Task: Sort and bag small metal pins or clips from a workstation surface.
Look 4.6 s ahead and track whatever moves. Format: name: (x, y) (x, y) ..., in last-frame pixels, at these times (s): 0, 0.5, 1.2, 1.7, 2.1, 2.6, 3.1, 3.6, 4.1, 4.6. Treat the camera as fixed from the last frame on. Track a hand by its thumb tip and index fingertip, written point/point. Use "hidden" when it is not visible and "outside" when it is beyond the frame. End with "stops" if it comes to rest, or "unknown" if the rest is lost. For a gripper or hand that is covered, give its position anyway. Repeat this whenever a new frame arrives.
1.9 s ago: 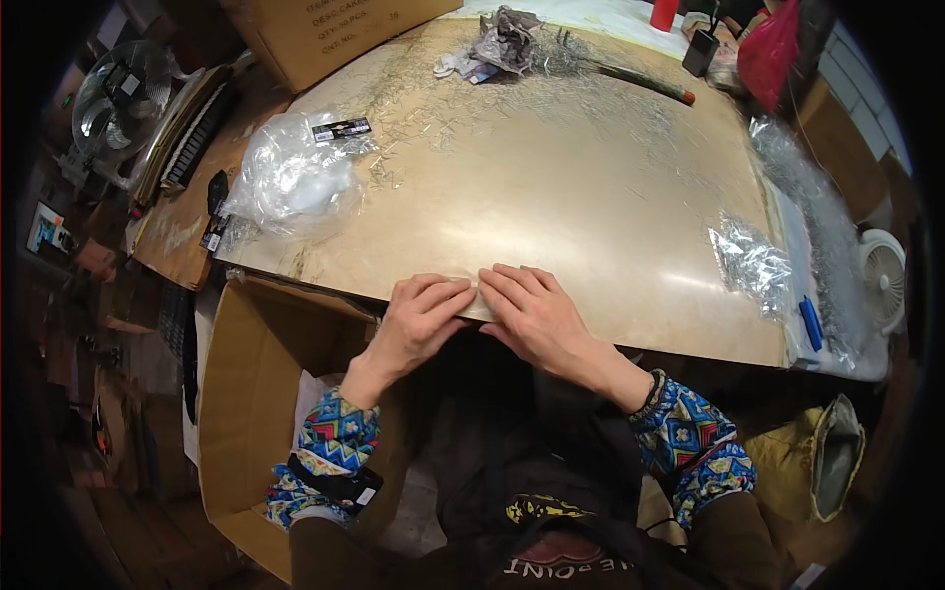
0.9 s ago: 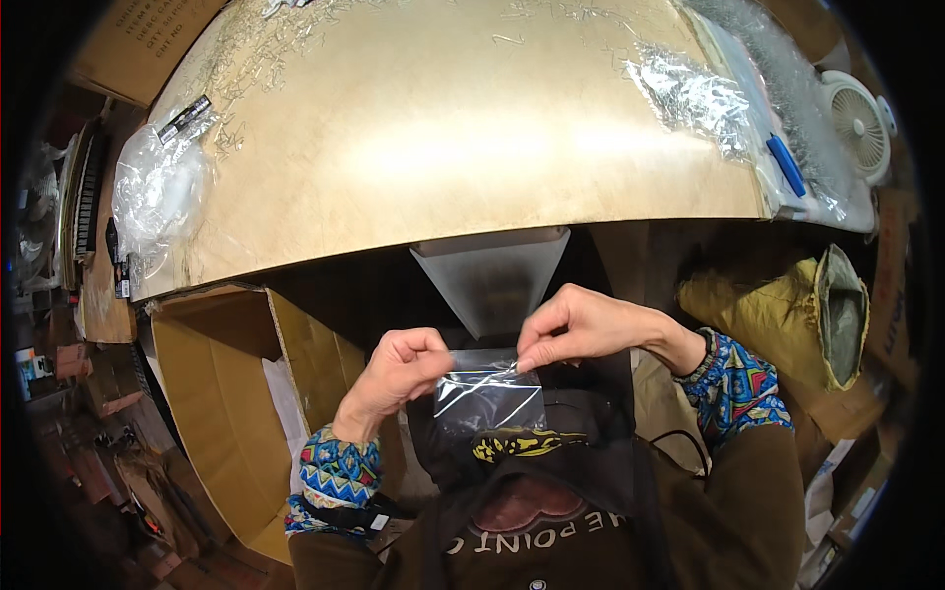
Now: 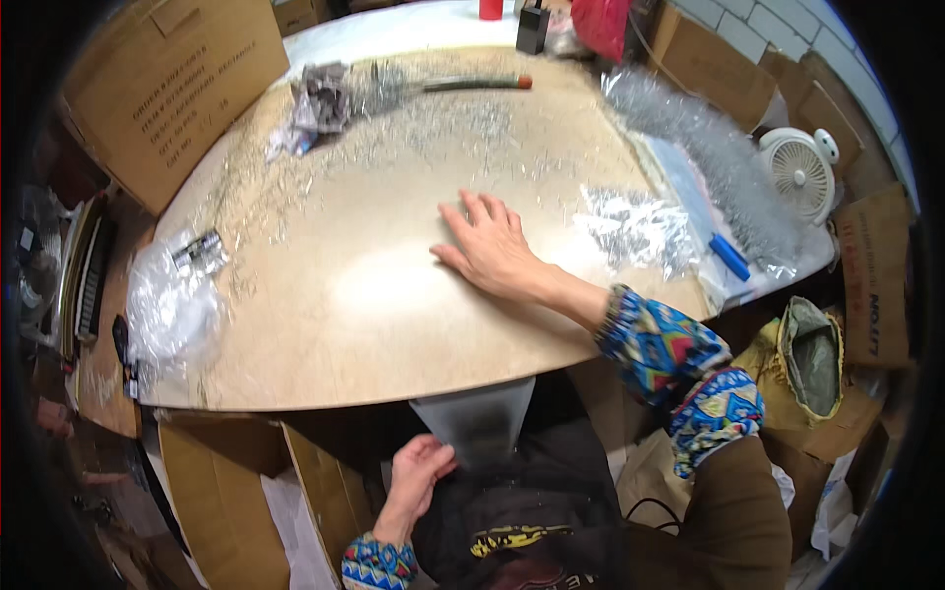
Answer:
small clear plastic bag: (478, 472) (484, 473) (493, 473) (498, 476) (495, 470) (486, 464) (484, 466) (454, 469) (481, 413) (588, 207)
bunch of small metal pins: hidden (490, 186) (471, 233) (459, 409) (496, 444) (482, 457) (484, 464) (454, 469) (483, 413) (588, 210)
left hand: (446, 447)/(444, 439) (450, 447)/(455, 446) (457, 457)/(480, 443) (484, 466)/(491, 458) (488, 461)/(495, 452) (494, 470)/(497, 453) (499, 481)/(510, 455) (468, 475)/(474, 447) (474, 472)/(484, 426) (474, 386)/(467, 335)
right hand: (440, 254)/(448, 208) (460, 225)/(463, 197) (454, 232)/(452, 194) (467, 414)/(457, 356) (477, 365)/(462, 328) (499, 457)/(493, 446) (503, 469)/(499, 458) (491, 484)/(470, 463) (477, 365)/(481, 367) (600, 179)/(606, 184)

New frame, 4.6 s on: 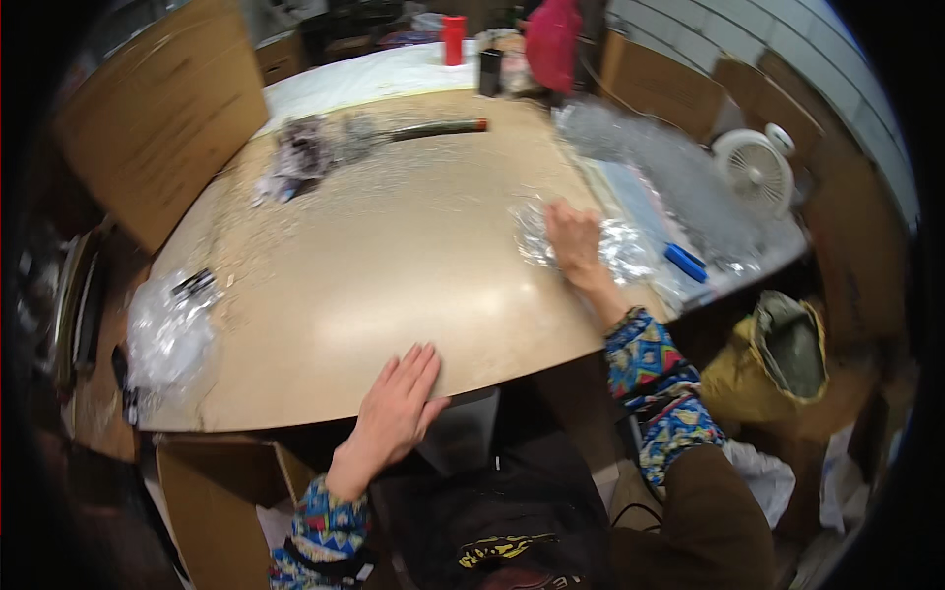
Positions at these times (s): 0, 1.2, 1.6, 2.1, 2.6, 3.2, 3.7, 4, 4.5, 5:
small clear plastic bag: hidden (424, 455) (473, 506) (478, 484) hidden hidden hidden (478, 484) stops
bunch of small metal pins: hidden hidden hidden hidden (399, 210) (435, 281) (416, 288) (403, 363) (465, 464) (483, 477)
left hand: (445, 403)/(434, 357) (387, 435)/(399, 441) (441, 497)/(441, 494) (446, 477)/(440, 467) (442, 471)/(435, 463) (440, 466)/(440, 458) (434, 471)/(463, 452) (473, 486)/(479, 472) (478, 490)/(482, 472) (484, 491)/(490, 468)
right hand: (549, 209)/(555, 213) (405, 433)/(398, 426) (498, 490)/(496, 483) (502, 452)/(490, 449) (369, 232)/(375, 214) (438, 206)/(440, 190) (386, 280)/(389, 241) (367, 366)/(353, 346) (468, 430)/(445, 424) (471, 449)/(458, 435)

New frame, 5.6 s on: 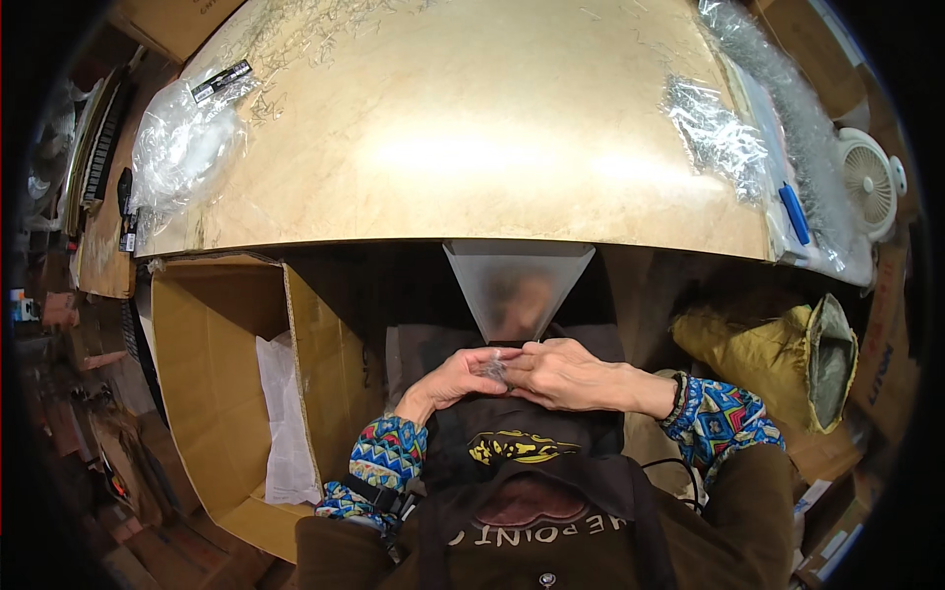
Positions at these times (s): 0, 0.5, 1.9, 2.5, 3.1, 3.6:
small clear plastic bag: (498, 370) (531, 286) hidden hidden hidden hidden
small clear plastic bag: hidden hidden (435, 288) (508, 401) (506, 361) (507, 347)
bunch of small metal pins: (498, 370) (527, 293) hidden hidden hidden hidden
left hand: (500, 389)/(515, 356) (484, 344)/(496, 308) (411, 278)/(411, 265) (480, 373)/(475, 371) (464, 323)/(465, 311) (489, 343)/(497, 329)
right hand: (515, 382)/(507, 369) (552, 237)/(565, 240) (459, 281)/(454, 247) (534, 380)/(535, 378) (590, 308)/(575, 298) (374, 40)/(378, 12)

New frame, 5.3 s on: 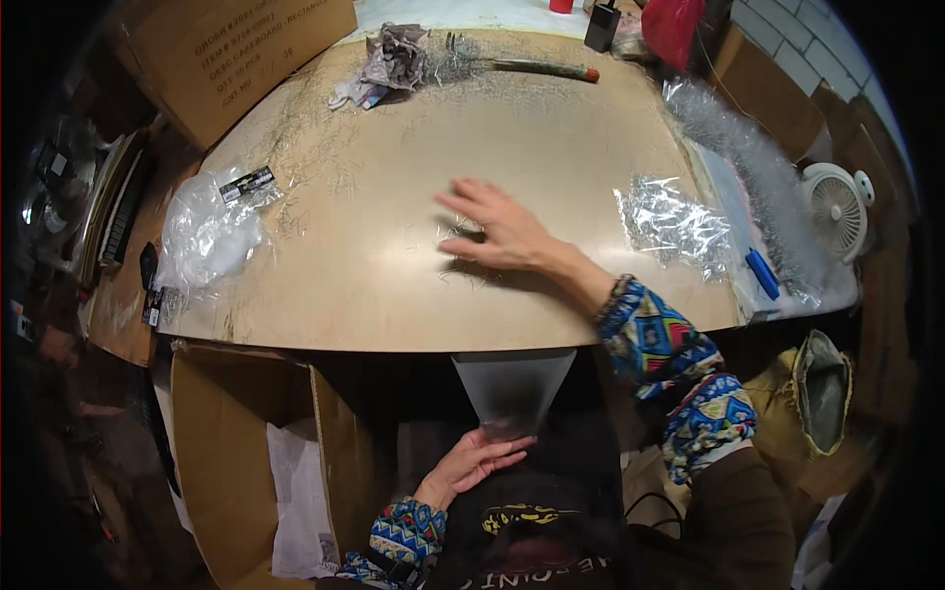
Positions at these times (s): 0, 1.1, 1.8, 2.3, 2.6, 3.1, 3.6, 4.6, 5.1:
small clear plastic bag: (509, 444) (498, 444) (497, 421) (498, 400) (550, 307) (617, 219) (617, 219) hidden hidden
bunch of small metal pins: (471, 245) (497, 434) (494, 422) (498, 400) (554, 309) (631, 232) hidden hidden hidden
left hand: (508, 445)/(518, 421) (512, 446)/(514, 428) (503, 446)/(517, 404) (508, 416)/(518, 384) (487, 448)/(497, 418) (518, 443)/(515, 423) (487, 421)/(479, 417) (337, 371)/(329, 369) (317, 398)/(311, 396)
right hand: (447, 250)/(442, 196) (518, 443)/(512, 431) (518, 446)/(499, 374) (493, 380)/(498, 360) (553, 278)/(569, 281) (665, 261)/(670, 259) (582, 368)/(586, 361) (491, 406)/(490, 414) (482, 454)/(486, 456)

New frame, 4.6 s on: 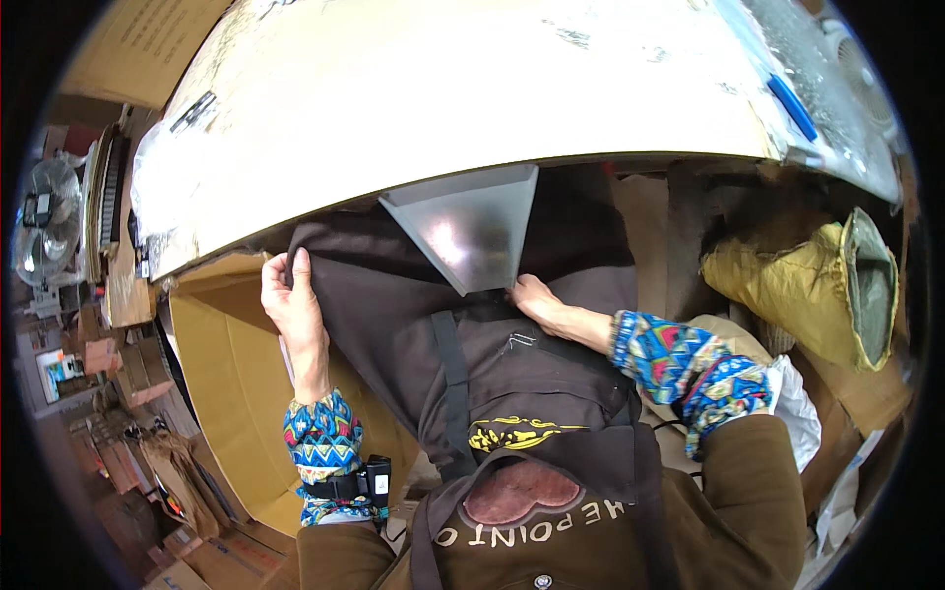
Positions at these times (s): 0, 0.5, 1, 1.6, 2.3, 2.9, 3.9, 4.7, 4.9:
small clear plastic bag: hidden hidden (345, 329) (345, 329) (345, 329) (345, 329) (335, 332) (312, 348) (390, 332)
left hand: (301, 252)/(296, 253) (278, 283)/(276, 284) (430, 338)/(416, 332) (335, 356)/(332, 355) (359, 335)/(362, 336) (337, 339)/(343, 340) (341, 340)/(340, 345) (330, 327)/(322, 312) (386, 308)/(400, 308)
right hand: (498, 275)/(501, 286) (485, 330)/(494, 333) (518, 304)/(525, 312) (441, 64)/(436, 49) (425, 115)/(417, 94) (421, 129)/(400, 109) (428, 133)/(405, 111) (334, 304)/(341, 295) (415, 288)/(422, 285)

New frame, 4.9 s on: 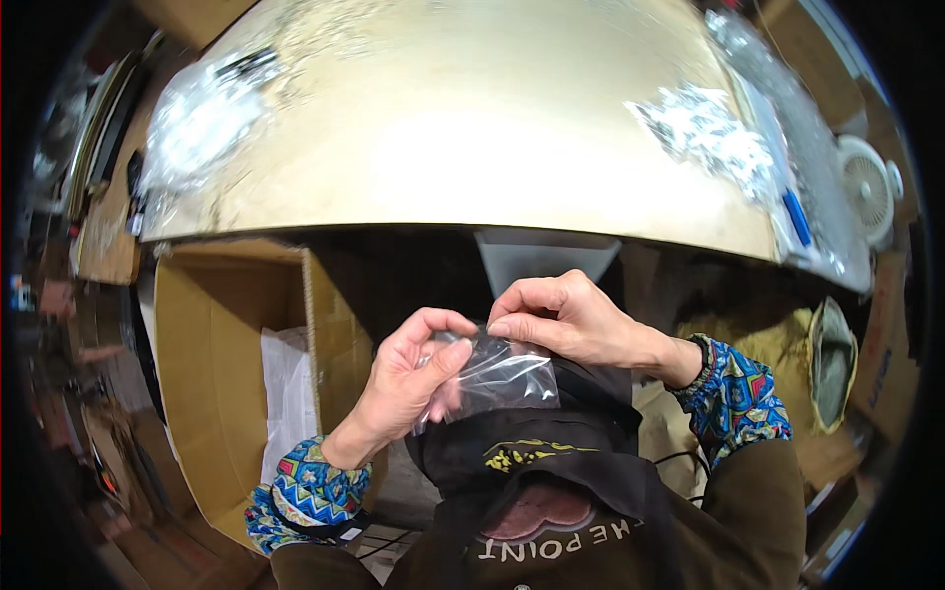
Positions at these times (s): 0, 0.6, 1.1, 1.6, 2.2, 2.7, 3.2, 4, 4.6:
small clear plastic bag: (493, 376) (518, 367) (501, 365) (500, 374) (500, 385) (513, 387) (531, 371) (514, 364) (520, 374)
bunch of small metal pins: hidden hidden hidden (398, 10) (389, 57) (499, 149) (511, 194) (514, 337) (520, 369)
left hand: (462, 347)/(468, 348) (497, 355)/(494, 348) (492, 342)/(486, 325) (510, 345)/(511, 334) (510, 353)/(517, 351) (515, 362)/(525, 329) (529, 363)/(532, 345) (520, 358)/(523, 337) (507, 385)/(518, 356)
right hand: (500, 333)/(498, 330) (568, 348)/(561, 342) (606, 270)/(592, 272) (381, 20)/outside (380, 104)/(368, 79) (490, 142)/(493, 85) (474, 203)/(470, 147) (544, 348)/(527, 325) (553, 387)/(534, 324)

